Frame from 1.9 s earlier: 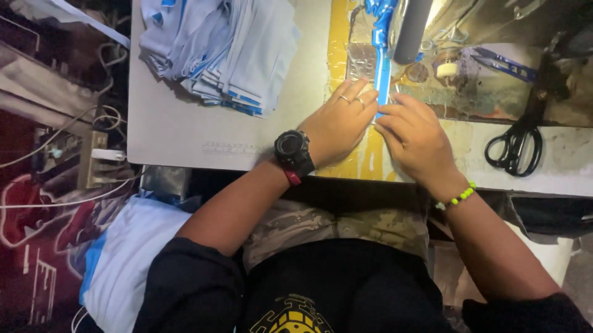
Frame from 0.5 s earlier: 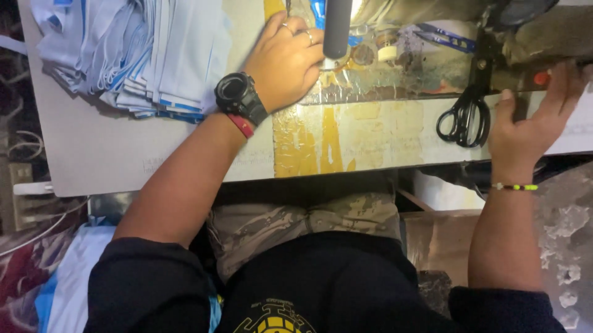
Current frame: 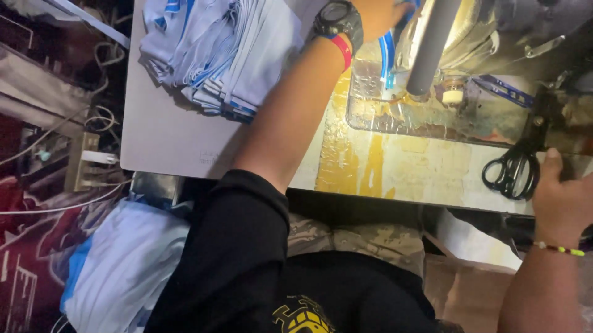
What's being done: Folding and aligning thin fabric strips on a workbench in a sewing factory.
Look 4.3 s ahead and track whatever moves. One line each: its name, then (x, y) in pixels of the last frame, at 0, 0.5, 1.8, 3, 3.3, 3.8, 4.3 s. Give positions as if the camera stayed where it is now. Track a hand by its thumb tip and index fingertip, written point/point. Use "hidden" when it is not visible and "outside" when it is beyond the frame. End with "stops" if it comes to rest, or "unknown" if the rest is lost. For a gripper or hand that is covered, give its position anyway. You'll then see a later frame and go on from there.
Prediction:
blue and white fabric strip: hidden hidden (284, 60) (317, 186) (371, 241) (374, 277) (378, 285)
blue thread snips: (505, 91) (512, 89) (522, 87) stops
right hand: (554, 151)/(579, 174) (537, 108)/(540, 92) (467, 146)/(470, 143) (351, 222)/(358, 221) (382, 253)/(377, 239) (411, 285)/(396, 283) (399, 292)/(393, 288)

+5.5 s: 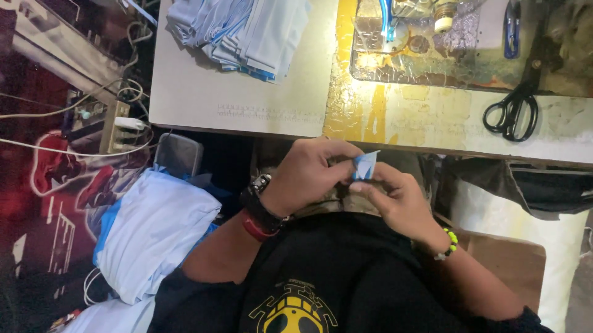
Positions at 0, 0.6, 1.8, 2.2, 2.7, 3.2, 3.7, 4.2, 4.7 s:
blue and white fabric strip: (364, 166) (355, 139) (380, 86) (381, 88) (381, 97) (382, 96) (377, 111) (369, 125) (377, 125)
left hand: (360, 163)/(366, 154) (346, 109)/(351, 107) (383, 51)/(381, 43) (384, 49)/(375, 54) (389, 59)/(386, 41) (391, 51)/(387, 33) (380, 154)/(364, 160) (357, 182)/(361, 185) (378, 196)/(371, 207)
right hand: (352, 183)/(353, 172) (353, 166)/(355, 167) (385, 121)/(377, 115) (385, 107)/(378, 104) unknown

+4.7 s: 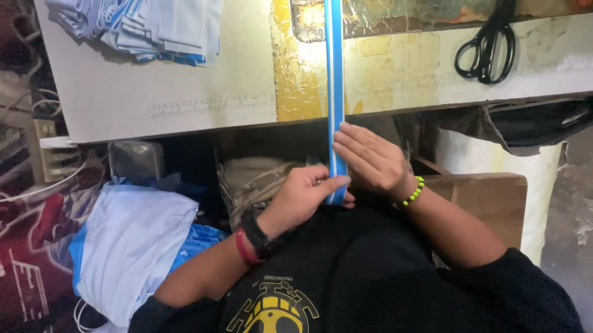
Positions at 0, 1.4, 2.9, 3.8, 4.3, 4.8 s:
blue and white fabric strip: (335, 97) (333, 53) (330, 94) (335, 77) (332, 68) (331, 43)
left hand: (351, 176)/(345, 190) (340, 50)/(328, 12) (331, 160)/(330, 151) (351, 70)/(337, 9) (340, 50)/outside (338, 53)/(325, 12)
right hand: (340, 158)/(328, 147) (340, 109)/(330, 109) (313, 198)/(331, 197) (339, 151)/(330, 141) (338, 149)/(328, 141) (340, 95)/(326, 96)

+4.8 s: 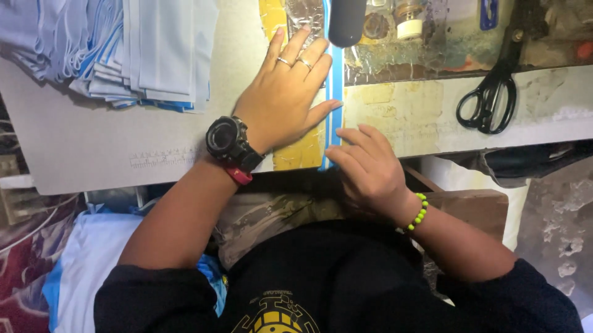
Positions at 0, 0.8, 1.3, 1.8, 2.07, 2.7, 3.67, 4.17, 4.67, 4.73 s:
blue and white fabric strip: (335, 97) (327, 103) (331, 135) (336, 146) (337, 135) (334, 129) (334, 93) (333, 85) (323, 110) (330, 119)
left hand: (341, 104)/(327, 59) (308, 120)/(326, 98) (315, 205)/(315, 186) (344, 211)/(337, 218) (336, 202)/(328, 190) (340, 136)/(332, 85) (326, 89)/(326, 75) (334, 145)/(328, 141) (319, 172)/(323, 171) (324, 178)/(328, 179)
right hand: (344, 155)/(329, 154) (344, 105)/(333, 92) (317, 236)/(323, 231) (341, 211)/(337, 200) (338, 217)/(325, 204) (345, 227)/(328, 207) (342, 115)/(328, 118) (347, 108)/(331, 100) (478, 297)/(441, 282) (462, 281)/(429, 270)

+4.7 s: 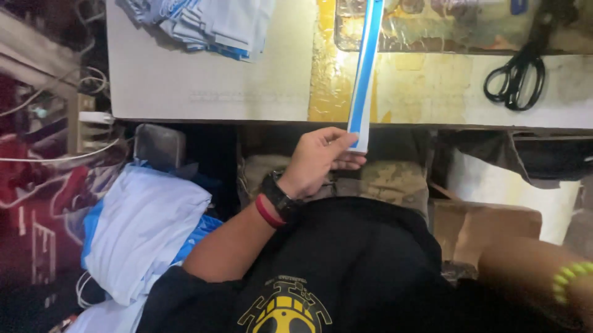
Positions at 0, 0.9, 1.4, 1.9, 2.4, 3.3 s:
blue and white fabric strip: (366, 72) (370, 84) (369, 83) (374, 49) (377, 17) outside
left hand: (353, 129)/(357, 134) (360, 131)/(352, 143) (384, 75)/(376, 21) (378, 70)/(371, 32) (359, 57)/(367, 37) (359, 14)/outside
right hand: (482, 152)/(451, 138) (379, 153)/(367, 144) (367, 167)/(362, 158) (367, 121)/(366, 123) (365, 64)/(369, 67) (381, 32)/(391, 1)

